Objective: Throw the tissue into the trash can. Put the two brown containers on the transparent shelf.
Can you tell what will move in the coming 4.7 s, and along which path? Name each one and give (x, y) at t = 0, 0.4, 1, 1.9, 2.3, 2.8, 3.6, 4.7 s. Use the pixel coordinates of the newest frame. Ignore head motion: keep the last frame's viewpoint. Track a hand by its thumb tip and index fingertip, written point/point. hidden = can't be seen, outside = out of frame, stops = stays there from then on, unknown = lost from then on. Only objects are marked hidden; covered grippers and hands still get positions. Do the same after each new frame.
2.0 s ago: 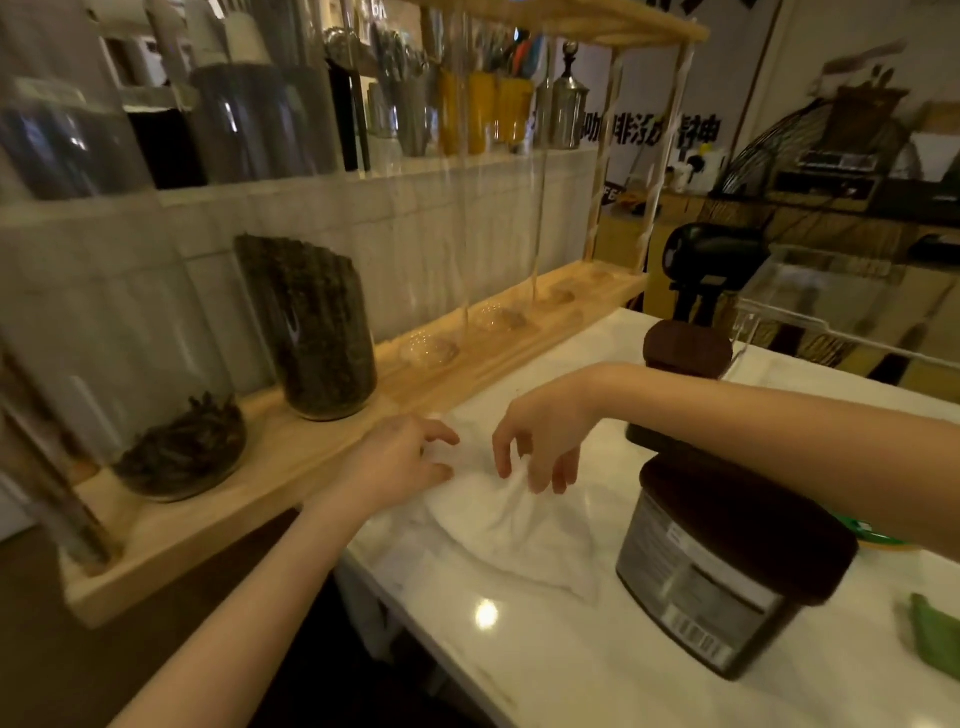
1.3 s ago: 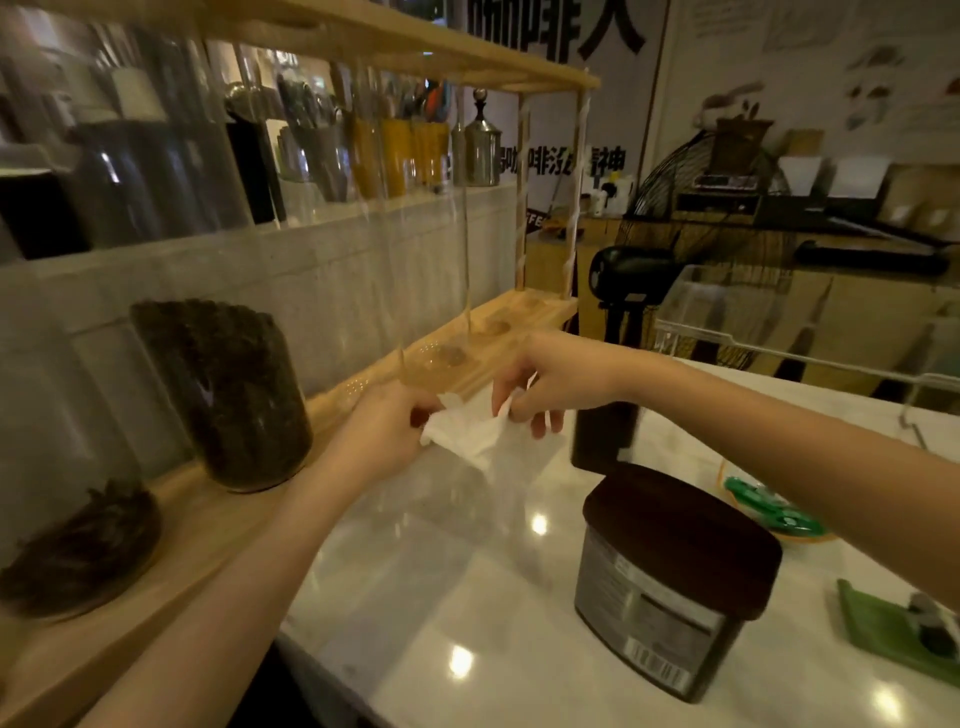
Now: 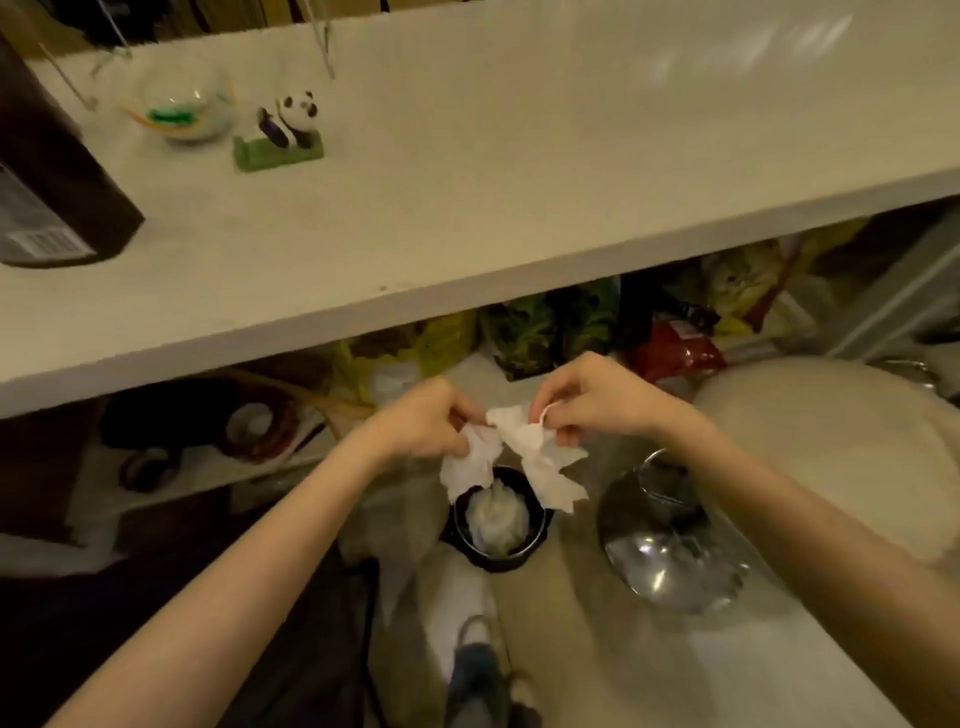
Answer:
white tissue: (513, 455) (507, 498) (497, 515) (502, 540) (502, 540) hidden hidden hidden
brown lidded container: (45, 188) (45, 188) (45, 188) (45, 188) (45, 188) (45, 188) outside outside
left hand: (464, 449)/(486, 443) (475, 496)/(477, 487) (478, 527)/(482, 514) (507, 435)/(496, 406) (398, 288)/(390, 257) (6, 239)/outside (50, 180)/outside outside
right hand: (545, 420)/(534, 425) (532, 497)/(527, 493) (510, 518)/(513, 507) (516, 426)/(508, 403) (429, 294)/(416, 260) (168, 197)/(153, 147) (41, 198)/outside outside

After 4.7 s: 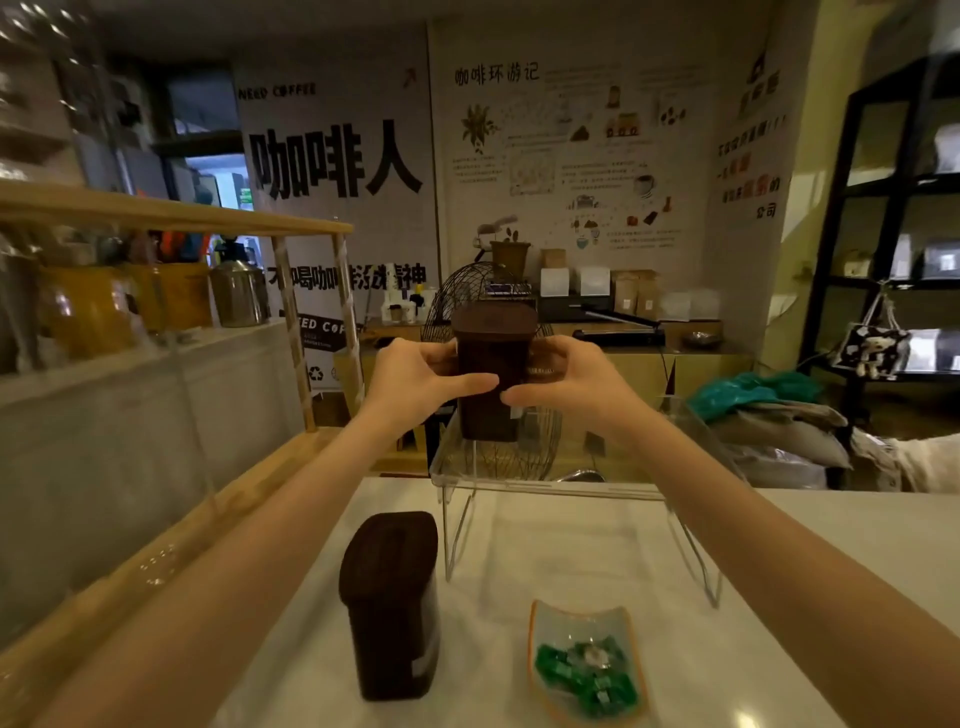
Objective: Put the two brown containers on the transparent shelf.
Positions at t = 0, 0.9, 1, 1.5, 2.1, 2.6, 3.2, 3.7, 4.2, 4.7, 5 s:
brown lidded container: (494, 369) (484, 387) (483, 387) (484, 378) stops
brown lidded container: (391, 603) (391, 603) (391, 603) (391, 603) (391, 603) (393, 610) (445, 443) (542, 394) (547, 400) (547, 391) (544, 386)
left hand: (495, 383)/(476, 352) (485, 392)/(466, 369) (484, 392)/(467, 367) (472, 390)/(449, 352) (319, 592)/(338, 504) (385, 632)/(393, 576) (432, 443)/(437, 399) (535, 390)/(507, 361) (540, 392)/(520, 372) (547, 378)/(530, 377) (542, 376)/(525, 406)
right hand: (497, 397)/(518, 344) (491, 399)/(508, 376) (491, 399)/(509, 380) (488, 420)/(497, 381) (411, 642)/(439, 551) (399, 652)/(416, 575) (460, 461)/(458, 405) (553, 400)/(558, 362) (557, 405)/(564, 376) (567, 406)/(573, 389) (566, 417)/(560, 389)

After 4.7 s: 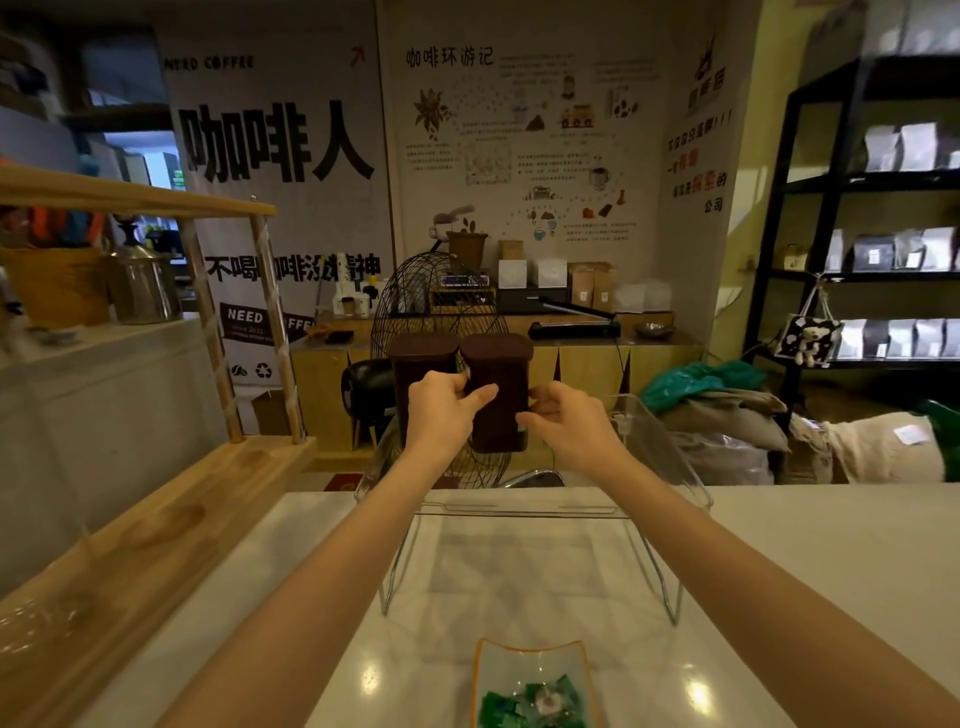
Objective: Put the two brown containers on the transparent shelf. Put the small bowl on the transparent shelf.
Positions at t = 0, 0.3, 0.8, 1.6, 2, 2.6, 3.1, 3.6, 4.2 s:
small orange-rimmed bowl of green candies: (533, 693) (533, 693) (533, 693) (533, 693) (529, 693) (588, 516) (618, 419) (607, 416) (607, 408)
left hand: (494, 381)/(477, 379) (489, 378)/(470, 413) (485, 378)/(462, 397) (500, 695)/(479, 632) outside (563, 550)/(578, 564) (614, 418)/(617, 441) (602, 415)/(606, 433) (599, 405)/(600, 426)
right hand: (517, 411)/(524, 391) (516, 424)/(510, 391) (516, 429)/(518, 395) (595, 707)/(593, 671) (586, 697)/(573, 686) (643, 500)/(642, 525) (649, 397)/(645, 398) (643, 393)/(633, 397) (644, 388)/(632, 389)

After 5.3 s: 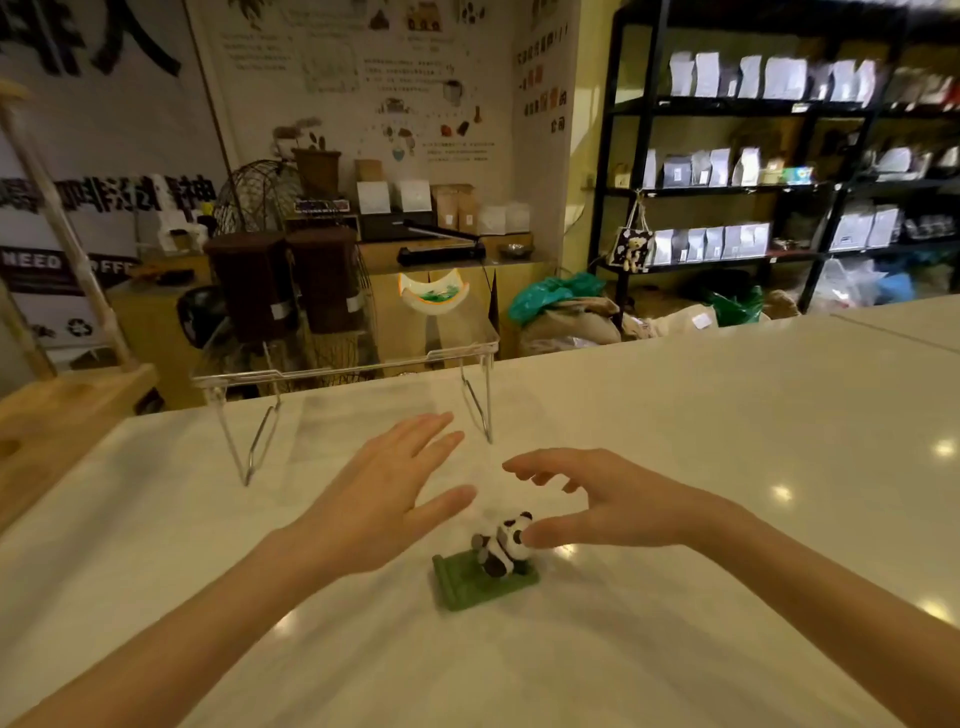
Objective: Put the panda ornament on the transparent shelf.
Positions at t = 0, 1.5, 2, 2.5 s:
panda ornament on green base: (492, 558) (453, 290) (450, 302) (449, 307)
left hand: (482, 488)/(471, 416) (425, 313)/(422, 290) (431, 319)/(426, 304) (431, 323)/(425, 313)
right hand: (515, 531)/(491, 458) (467, 288)/(456, 256) (462, 294)/(457, 270) (461, 294)/(457, 269)

